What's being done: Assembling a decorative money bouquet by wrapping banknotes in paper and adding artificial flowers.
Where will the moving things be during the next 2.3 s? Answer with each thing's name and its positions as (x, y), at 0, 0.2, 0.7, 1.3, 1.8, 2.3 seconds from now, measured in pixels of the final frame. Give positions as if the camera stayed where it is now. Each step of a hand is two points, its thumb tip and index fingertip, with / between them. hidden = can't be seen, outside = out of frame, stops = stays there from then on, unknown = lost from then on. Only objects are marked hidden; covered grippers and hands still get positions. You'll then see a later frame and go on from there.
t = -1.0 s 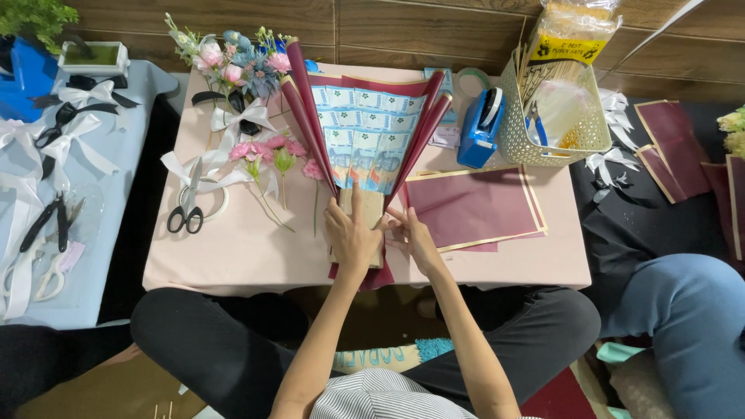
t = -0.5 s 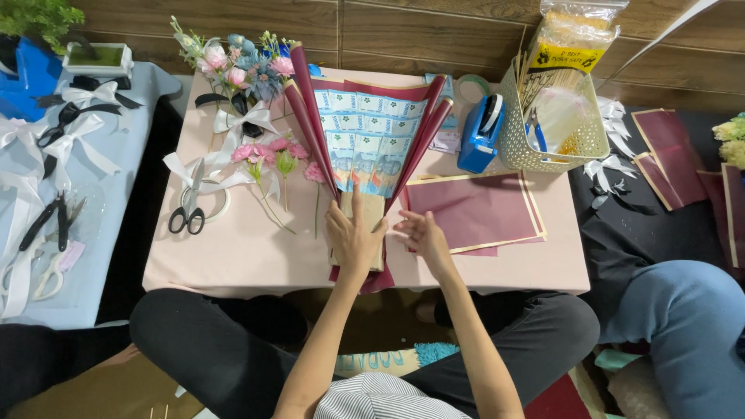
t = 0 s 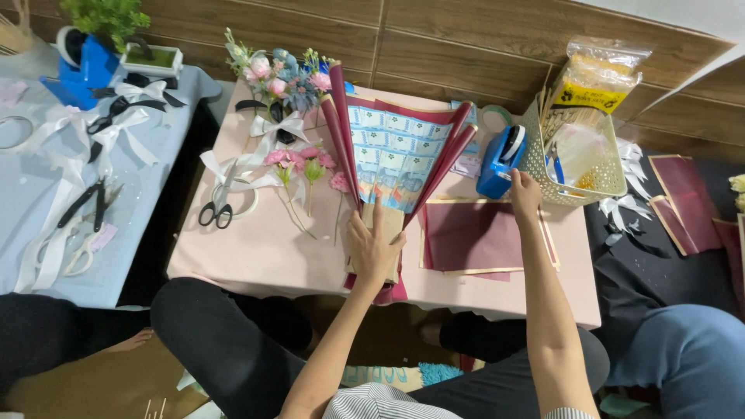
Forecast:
strip of clear tape: hidden (505, 165) (508, 171) (505, 180) (503, 197) (451, 231)
right hand: (513, 164)/(510, 168) (503, 166)/(505, 168) (513, 164)/(513, 165) (499, 189)/(498, 195) (499, 198)/(502, 202) (451, 231)/(449, 226)

